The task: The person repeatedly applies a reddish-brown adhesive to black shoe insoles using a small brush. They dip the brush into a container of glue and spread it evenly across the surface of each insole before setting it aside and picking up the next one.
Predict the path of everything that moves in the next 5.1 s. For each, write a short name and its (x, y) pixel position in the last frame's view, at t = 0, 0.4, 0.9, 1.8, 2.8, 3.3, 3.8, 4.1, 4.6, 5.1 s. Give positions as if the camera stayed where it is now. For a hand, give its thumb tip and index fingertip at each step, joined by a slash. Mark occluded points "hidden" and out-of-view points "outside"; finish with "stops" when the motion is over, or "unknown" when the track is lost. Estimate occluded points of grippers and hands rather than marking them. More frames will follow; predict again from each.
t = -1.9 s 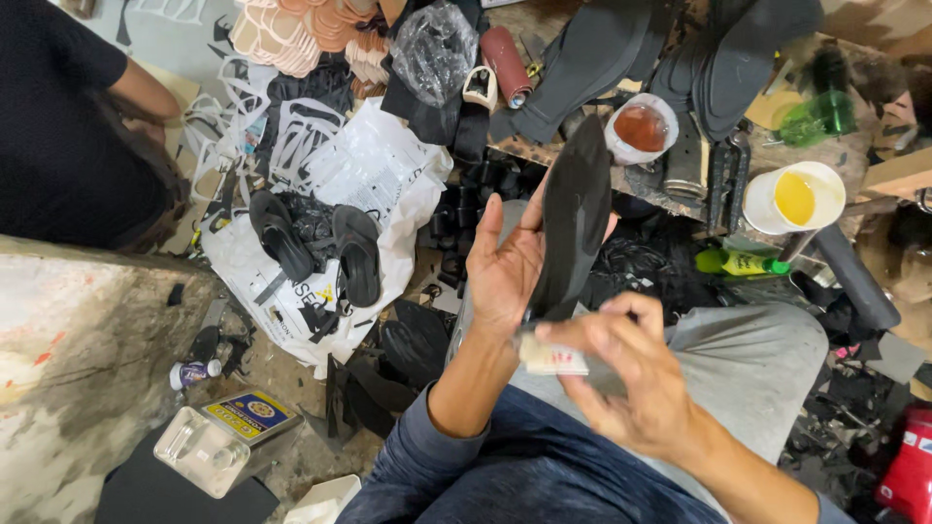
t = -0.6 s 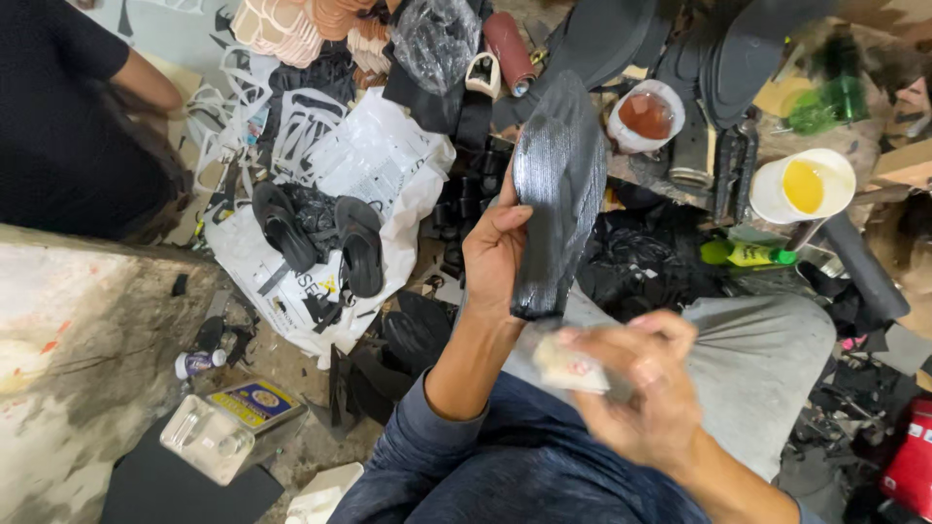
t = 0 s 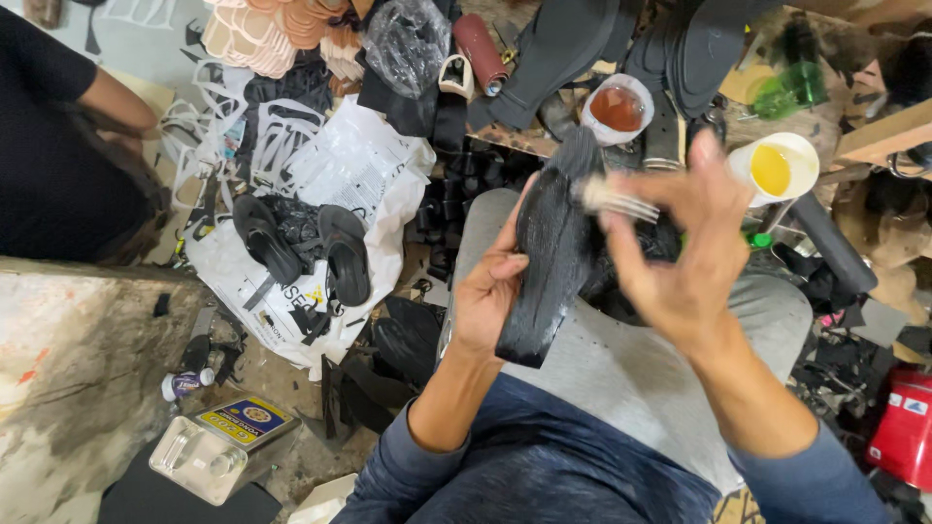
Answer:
small glue brush: (616, 201) (583, 212) (540, 300) (475, 263) (645, 267) (663, 256) (681, 251) (659, 256) (634, 224) (629, 167)
black insole: (552, 250) (532, 254) (428, 209) (339, 380) hidden hidden hidden hidden hidden hidden
black insole: (553, 55) (553, 55) (553, 55) (553, 55) (553, 55) (576, 15) (587, 46) (537, 262) (441, 279) (427, 264)
left hand: (519, 266)/(541, 182) (500, 259)/(524, 187) (392, 232)/(404, 181) (327, 371)/(302, 370) (487, 144)/(490, 113) (577, 49)/(551, 9) (578, 97)/(564, 69) (489, 250)/(537, 235) (386, 273)/(440, 239) (398, 261)/(442, 218)
right hand: (605, 218)/(691, 155) (581, 237)/(605, 191) (536, 329)/(606, 273) (468, 289)/(505, 229) (627, 283)/(717, 237) (654, 265)/(733, 233) (666, 259)/(738, 233) (645, 262)/(718, 237) (619, 232)/(696, 198) (612, 180)/(695, 130)

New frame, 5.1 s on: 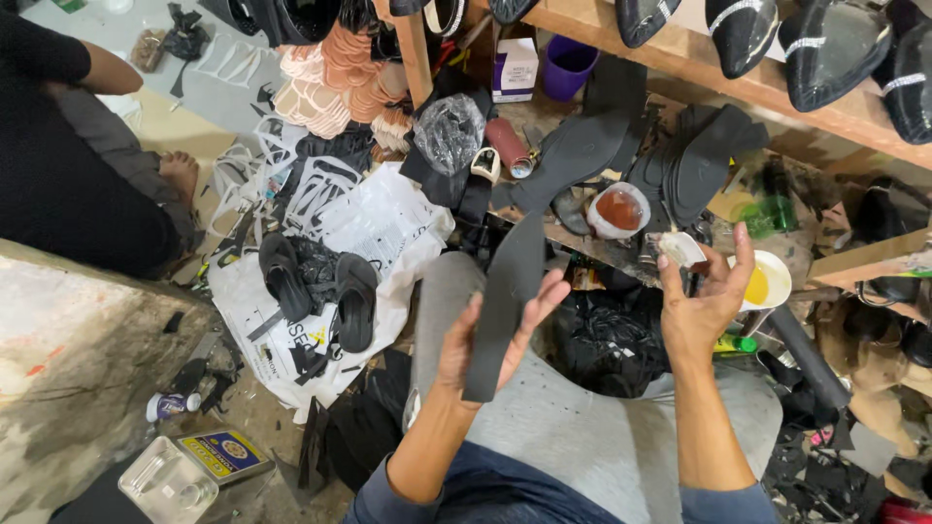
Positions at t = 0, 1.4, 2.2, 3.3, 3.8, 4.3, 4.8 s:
small glue brush: (680, 249) (617, 189) (675, 191) (610, 341) (595, 394) (593, 411) (602, 403)
black insole: (505, 303) (513, 296) (549, 267) (594, 348) (603, 343) (596, 321) (581, 300)
left hand: (484, 295)/(525, 265) (496, 280)/(505, 269) (517, 242)/(544, 217) (523, 285)/(608, 283) (536, 290)/(615, 298) (565, 296)/(584, 293) (546, 279)/(571, 271)
right hand: (662, 258)/(741, 225) (618, 204)/(645, 144) (661, 218)/(736, 166) (598, 355)/(683, 313) (590, 397)/(664, 352) (581, 426)/(647, 393) (590, 409)/(677, 382)

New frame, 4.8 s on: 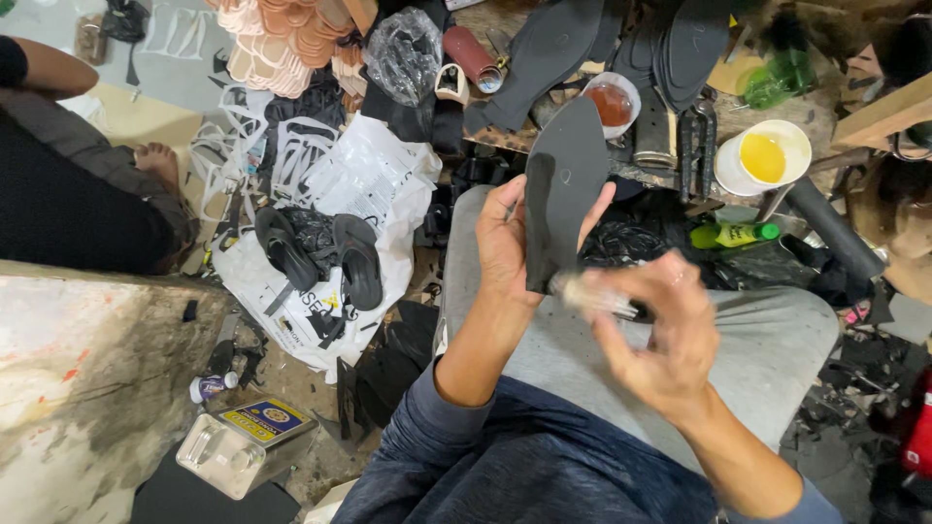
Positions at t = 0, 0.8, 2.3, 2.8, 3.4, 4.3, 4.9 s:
small glue brush: (594, 295) (693, 170) (629, 128) (576, 233) (572, 276) (546, 282) (638, 226)
black insole: (562, 191) (523, 185) (561, 233) (585, 211) (590, 215) (582, 215) (568, 225)
left hand: (521, 176)/(548, 160) (460, 156)/(530, 150) (535, 205)/(581, 150) (513, 173)/(598, 148) (515, 175)/(608, 159) (506, 180)/(596, 164) (522, 209)/(585, 151)
right hand: (586, 306)/(671, 252) (670, 191)/(785, 129) (614, 149)/(715, 57) (581, 247)/(650, 166) (581, 299)/(581, 252) (565, 287)/(574, 238) (628, 246)/(730, 194)

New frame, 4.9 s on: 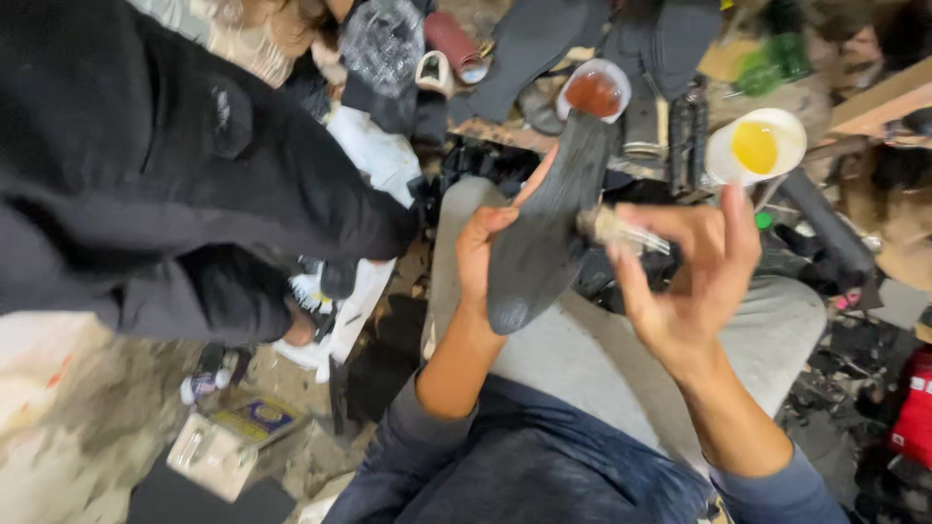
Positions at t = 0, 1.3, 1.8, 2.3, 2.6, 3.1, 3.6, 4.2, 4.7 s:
small glue brush: (620, 231) (556, 273) (565, 251) (705, 142) (697, 153) (757, 146) outside hidden hidden
black insole: (548, 229) (548, 230) (555, 229) (553, 259) (554, 259) (571, 280) outside hidden hidden
left hand: (498, 213)/(566, 149) (503, 231)/(559, 165) (511, 227)/(565, 161) (502, 248)/(570, 184) (509, 244)/(574, 183) (533, 252)/(605, 200) outside unknown
right hand: (611, 252)/(716, 200) (562, 285)/(587, 239) (579, 269)/(591, 224) (668, 159)/(821, 76) (659, 168)/(810, 84) (719, 163)/(896, 68) unknown

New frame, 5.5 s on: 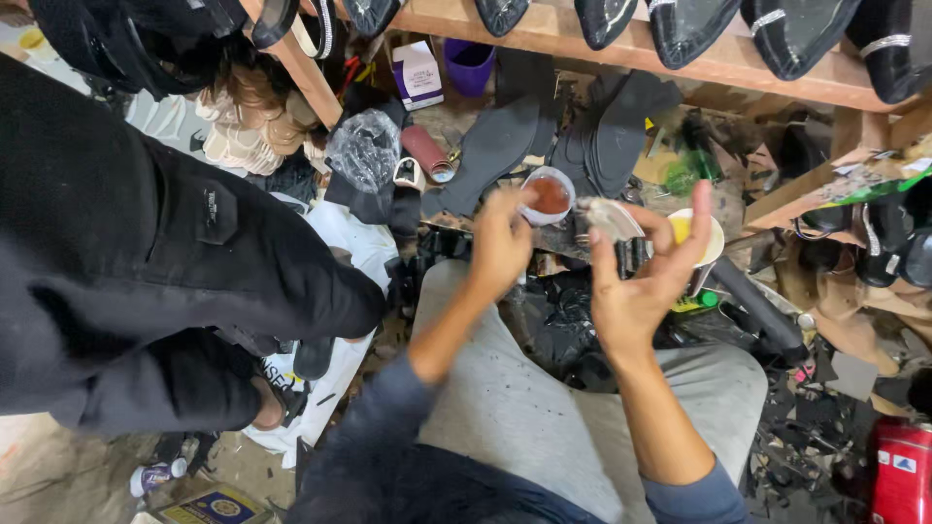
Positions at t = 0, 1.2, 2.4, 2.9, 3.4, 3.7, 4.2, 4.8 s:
small glue brush: (610, 220) (570, 200) (547, 178) (569, 216) (542, 270) (534, 280) (600, 211) (540, 188)
black insole: (491, 150) (470, 186) (461, 295) (508, 304) (521, 296) (519, 298) (515, 304) (466, 316)
left hand: (519, 218)/(531, 190) (460, 203)/(475, 191) (438, 262)/(468, 236) (487, 263)/(531, 230) (467, 239)/(546, 220) (463, 235)/(547, 224) (446, 250)/(540, 231) (446, 294)/(470, 285)
right hand: (594, 232)/(704, 193) (559, 216)/(625, 166) (545, 195)/(589, 120) (565, 232)/(633, 160) (540, 284)/(606, 213) (529, 301)/(593, 227) (590, 237)/(677, 170) (551, 204)/(557, 136)

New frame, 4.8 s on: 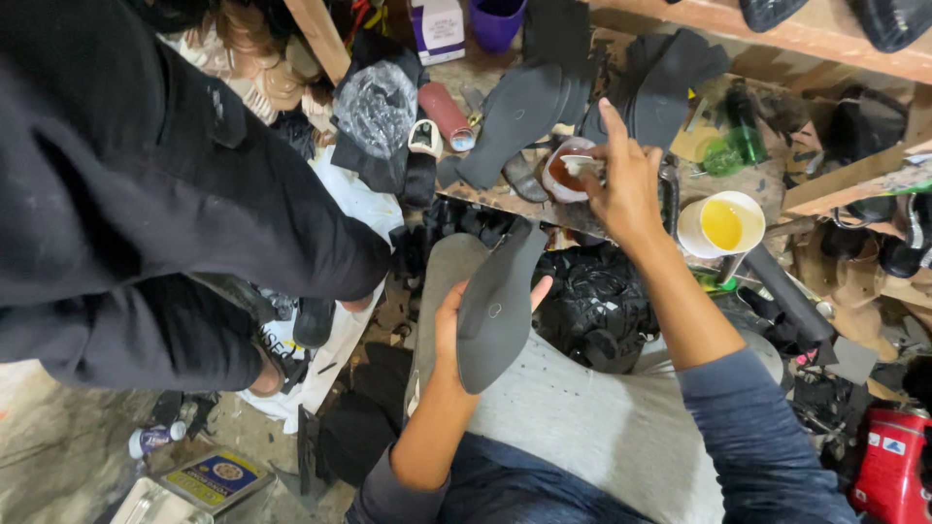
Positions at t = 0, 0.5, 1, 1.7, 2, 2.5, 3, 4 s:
small glue brush: (580, 164) (576, 192) (607, 269) (608, 346) (656, 319) (678, 264) (692, 265) (587, 373)
black insole: (498, 306) (515, 269) (574, 303) (559, 260) (557, 274) (544, 315) (548, 321) (551, 280)
left hand: (474, 279)/(502, 272) (490, 237)/(520, 205) (557, 249)/(594, 234) (525, 227)/(570, 211) (509, 234)/(569, 196) (493, 299)/(561, 260) (501, 292)/(572, 238) (501, 267)/(567, 200)
right hand: (588, 183)/(606, 107) (572, 217)/(638, 129) (595, 285)/(690, 207) (585, 365)/(672, 322) (638, 332)/(757, 269) (662, 273)/(780, 221) (662, 277)/(800, 242) (577, 382)/(659, 363)

